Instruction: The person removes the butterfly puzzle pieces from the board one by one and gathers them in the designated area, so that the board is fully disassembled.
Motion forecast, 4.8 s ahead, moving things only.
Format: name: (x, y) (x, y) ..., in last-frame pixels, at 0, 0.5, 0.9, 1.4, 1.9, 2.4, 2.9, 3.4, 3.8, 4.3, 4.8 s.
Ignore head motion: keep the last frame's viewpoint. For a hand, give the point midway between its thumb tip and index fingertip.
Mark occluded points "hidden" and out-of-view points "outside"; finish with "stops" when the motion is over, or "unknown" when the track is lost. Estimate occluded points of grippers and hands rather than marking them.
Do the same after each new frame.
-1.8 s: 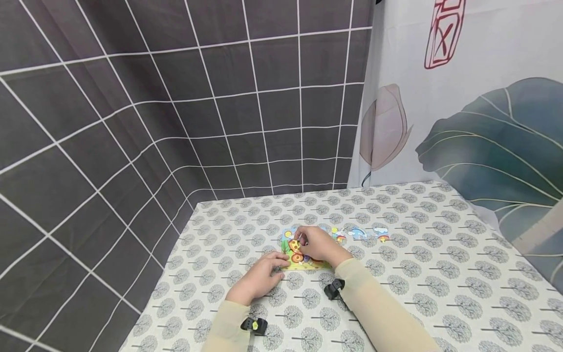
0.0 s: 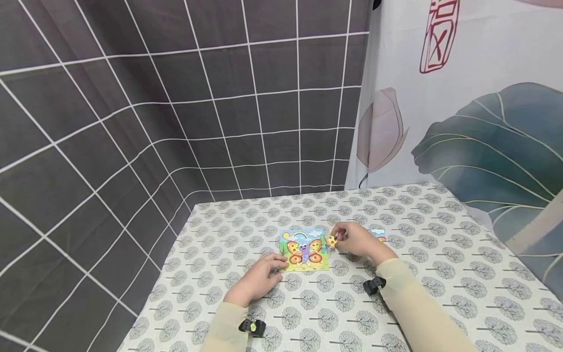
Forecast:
left hand: (290, 272) (289, 272) (289, 272) (289, 272) (289, 272) (290, 272) (295, 269) (304, 272) stops
right hand: (339, 243) (346, 245) (349, 247) (350, 250) (351, 251) (346, 248) (324, 248) (310, 248) stops

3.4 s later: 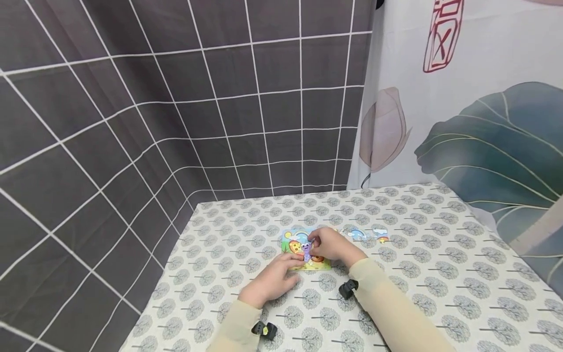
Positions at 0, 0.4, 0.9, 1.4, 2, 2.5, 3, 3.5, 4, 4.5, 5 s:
purple butterfly head puzzle piece: (306, 247) (306, 248) (306, 248) (306, 247) (307, 246) (309, 247) (317, 246) (329, 247) (346, 248) (357, 250) (362, 251)
right hand: (312, 247) (312, 249) (312, 250) (312, 247) (314, 244) (318, 242) (328, 244) (339, 244) (356, 247) (367, 248) (371, 249)

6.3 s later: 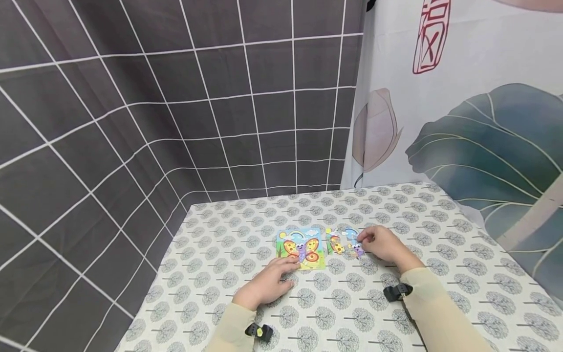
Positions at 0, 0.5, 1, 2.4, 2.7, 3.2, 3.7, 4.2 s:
yellow wing puzzle piece with green right edge: (315, 246) (315, 246) (315, 246) (313, 244) (312, 244) (313, 242) (323, 241) (344, 241)
left hand: (301, 275) (301, 274) (312, 278) (316, 272) unknown
right hand: (364, 245) (351, 245) (331, 246) (320, 247) (321, 244) (321, 242) (331, 240) (352, 241)

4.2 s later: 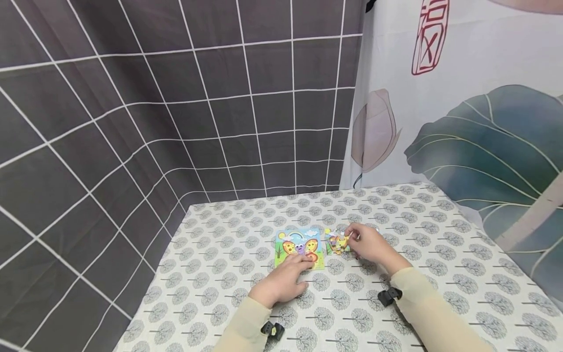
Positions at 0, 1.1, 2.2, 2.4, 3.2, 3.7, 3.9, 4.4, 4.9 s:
yellow wing puzzle piece with green right edge: (343, 242) (375, 247) stops
right hand: (351, 241) (383, 246) (388, 247) (388, 247) (353, 240) (320, 247) (310, 248) (292, 257) (293, 262)

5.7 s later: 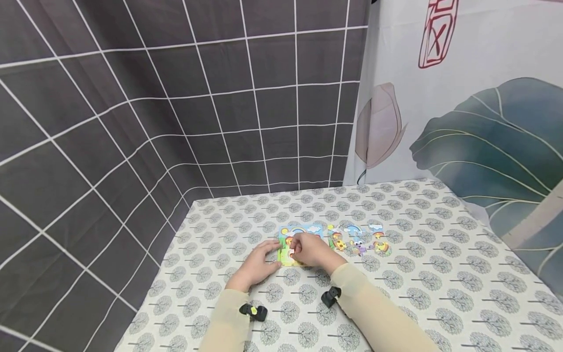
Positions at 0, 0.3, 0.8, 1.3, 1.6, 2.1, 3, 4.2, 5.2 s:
green corner puzzle piece: (288, 258) (288, 257) (287, 255) (293, 254) (303, 253) (321, 257) (339, 264) (338, 265) hidden
right hand: (296, 255) (299, 254) (298, 253) (302, 254) (311, 254) (330, 257) (347, 266) (346, 261) (310, 257)

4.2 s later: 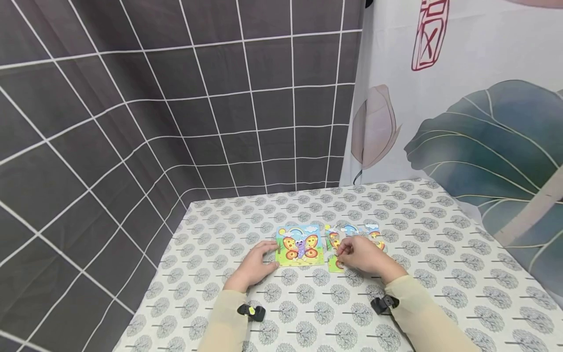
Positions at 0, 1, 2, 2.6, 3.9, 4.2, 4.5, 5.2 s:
purple butterfly tail puzzle piece: (300, 258) (300, 258) (299, 256) (300, 255) (333, 253) (343, 253) (350, 257) (357, 262)
right hand: (343, 260) (307, 257) (308, 256) (309, 254) (345, 253) (353, 254) (362, 258) (370, 265)

